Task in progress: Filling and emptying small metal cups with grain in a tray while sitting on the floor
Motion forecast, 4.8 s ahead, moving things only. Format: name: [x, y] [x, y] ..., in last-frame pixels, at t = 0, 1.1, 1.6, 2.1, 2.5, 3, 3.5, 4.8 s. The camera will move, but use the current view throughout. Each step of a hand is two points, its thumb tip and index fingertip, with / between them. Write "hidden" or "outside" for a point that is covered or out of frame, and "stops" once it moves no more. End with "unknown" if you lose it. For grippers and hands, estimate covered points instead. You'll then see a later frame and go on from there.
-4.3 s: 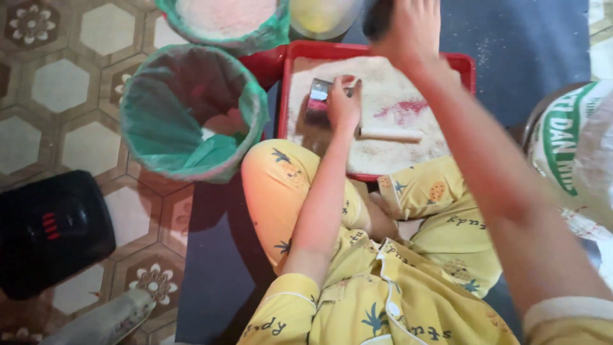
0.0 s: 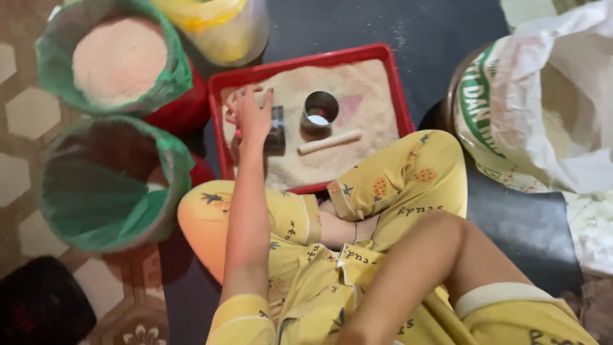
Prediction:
large dark metal cup: [268, 129] [251, 116] [263, 110] [273, 101] [282, 97] [267, 103] [299, 83] [346, 87]
small steel cup: [319, 114] [326, 102] [327, 102] [329, 95] [326, 98] [336, 96] [301, 123] [250, 122]
left hand: [273, 91]/[262, 90] [279, 123]/[245, 105] [287, 122]/[262, 100] [283, 104]/[257, 89] [266, 88]/[255, 90] [281, 104]/[258, 87] [280, 87]/[268, 82] [265, 124]/[259, 119]

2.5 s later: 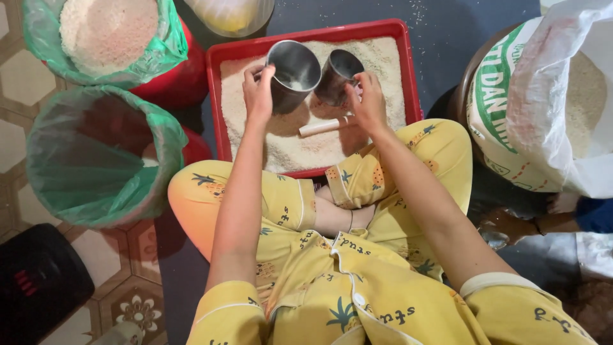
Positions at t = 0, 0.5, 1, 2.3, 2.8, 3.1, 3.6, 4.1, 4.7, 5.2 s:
large dark metal cup: [291, 75] [275, 81] [310, 59] [357, 67] [333, 87] [345, 80] [337, 81] [357, 74] [325, 49] [358, 63]
small steel cup: [338, 77] [349, 76] [310, 103] [258, 101] [296, 105] [268, 82] [294, 100] [300, 83] [308, 84] [304, 87]
left hand: [275, 65]/[264, 66] [290, 82]/[266, 63] [289, 63]/[276, 58] [274, 104]/[268, 98] [299, 97]/[288, 93] [274, 82]/[262, 78] [306, 95]/[295, 88] [312, 98]/[314, 95] [316, 100]/[314, 93] [323, 112]/[324, 98]
right hand: [345, 86]/[353, 79] [349, 89]/[357, 85] [340, 89]/[332, 82] [343, 93]/[362, 61] [319, 109]/[346, 77] [341, 85]/[374, 73] [326, 99]/[352, 71] [370, 72]/[394, 71] [325, 84]/[337, 49] [356, 76]/[388, 52]

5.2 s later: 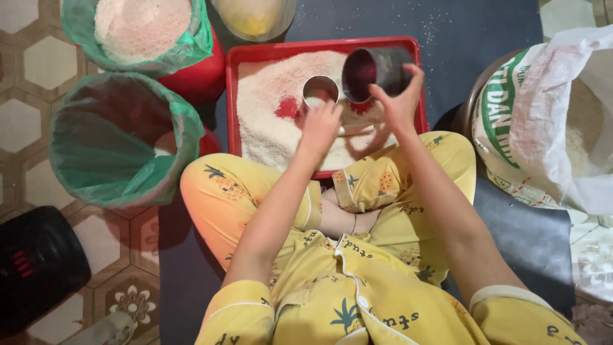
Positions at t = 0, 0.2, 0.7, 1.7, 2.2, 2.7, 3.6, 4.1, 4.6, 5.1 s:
large dark metal cup: [377, 74] [369, 78] [365, 73] [365, 73] [365, 73] [365, 73] [365, 73] [360, 81] [333, 87] [357, 73]
small steel cup: [320, 95] [320, 95] [320, 95] [323, 92] [315, 66] [123, 51] [322, 89] [316, 103] [290, 108] [272, 91]
white leveling stick: [352, 129] [352, 129] [343, 118] [308, 120] [321, 128] stops
left hand: [333, 120]/[335, 107] [339, 134]/[338, 123] [330, 120]/[328, 114] [300, 106]/[288, 94] [301, 110]/[293, 98] [314, 102]/[299, 97] [312, 115]/[297, 84] [307, 106]/[303, 102] [287, 99]/[276, 98] [269, 90]/[264, 85]
right hand: [370, 87]/[403, 66] [386, 77]/[399, 85] [341, 124]/[348, 110] [310, 113]/[344, 76] [312, 76]/[344, 41] [139, 44]/[71, 21] [318, 115]/[318, 65] [373, 80]/[397, 73] [333, 97]/[358, 76] [345, 102]/[368, 72]

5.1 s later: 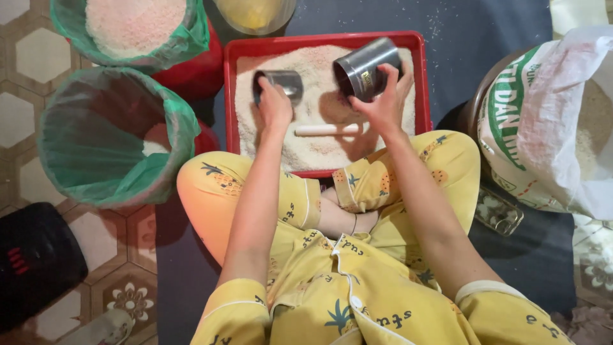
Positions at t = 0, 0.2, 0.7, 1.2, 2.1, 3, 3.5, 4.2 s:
large dark metal cup: [368, 69] [393, 58] [355, 91] [373, 78] [351, 56] [378, 76] stops
small steel cup: [278, 87] [258, 87] [308, 100] [294, 72] [324, 92] stops
white leveling stick: [328, 129] [328, 129] [328, 129] [328, 129] [328, 129] [328, 129] [328, 127] [321, 62]
left hand: [274, 85]/[269, 80] [273, 88]/[267, 79] [318, 99]/[312, 93] [307, 79]/[305, 65] [290, 103]/[284, 85] [311, 121]/[301, 108] [306, 112]/[296, 102] [283, 117]/[272, 106]
right hand: [353, 99]/[378, 68] [370, 85]/[388, 57] [335, 111]/[362, 84] [387, 76]/[405, 81] [342, 90]/[358, 60] [395, 74]/[406, 83] [338, 132]/[336, 121] [334, 73]/[331, 61]

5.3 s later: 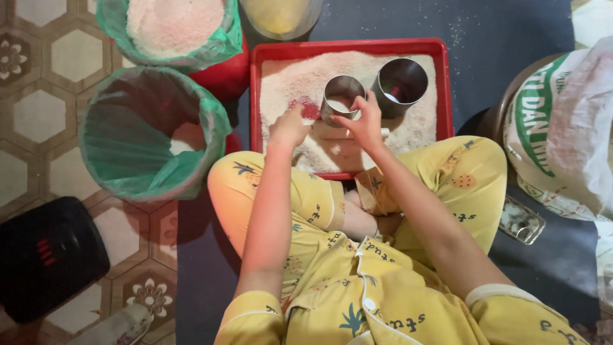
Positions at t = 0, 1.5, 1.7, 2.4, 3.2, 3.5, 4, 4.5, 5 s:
small steel cup: [342, 100] hidden [338, 96] [312, 94] [297, 87] [288, 83] [311, 105] [307, 124] [309, 126]
white leveling stick: [350, 134] [350, 134] [350, 134] [341, 129] [335, 142] [331, 99] [335, 108] stops
phone in shiny patterned case: [521, 221] [521, 221] [521, 221] [521, 221] [521, 221] [521, 221] [521, 221] [507, 226] [512, 230]
left hand: [311, 125]/[304, 108] [317, 112]/[314, 104] [314, 118]/[309, 99] [313, 101]/[312, 101] [297, 91]/[297, 92] [288, 89]/[288, 87] [312, 108]/[311, 109] [310, 124]/[307, 124] [312, 130]/[309, 130]

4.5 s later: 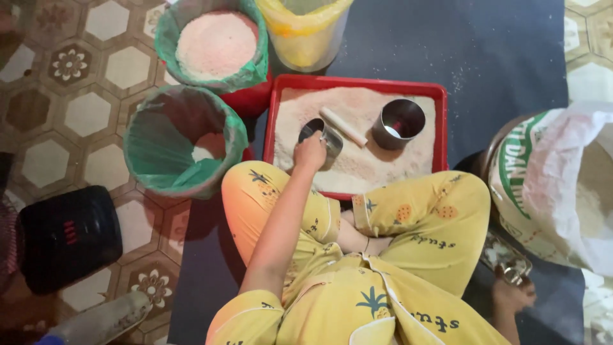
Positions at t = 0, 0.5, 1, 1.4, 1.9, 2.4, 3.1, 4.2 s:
phone in shiny patterned case: [505, 257] [510, 262] [501, 254] [528, 288] hidden hidden hidden hidden
left hand: [324, 140]/[321, 140] [324, 146]/[321, 145] [324, 144]/[320, 144] [323, 145]/[319, 145] [324, 143]/[320, 139] [325, 143]/[320, 139] [340, 151]/[328, 139] [340, 148]/[330, 136]
right hand: [500, 264]/[528, 275] [509, 276]/[524, 294] [493, 263]/[499, 269] [539, 306]/[536, 305] outside [574, 125]/[557, 117] [392, 175]/[395, 171] [394, 176]/[397, 174]

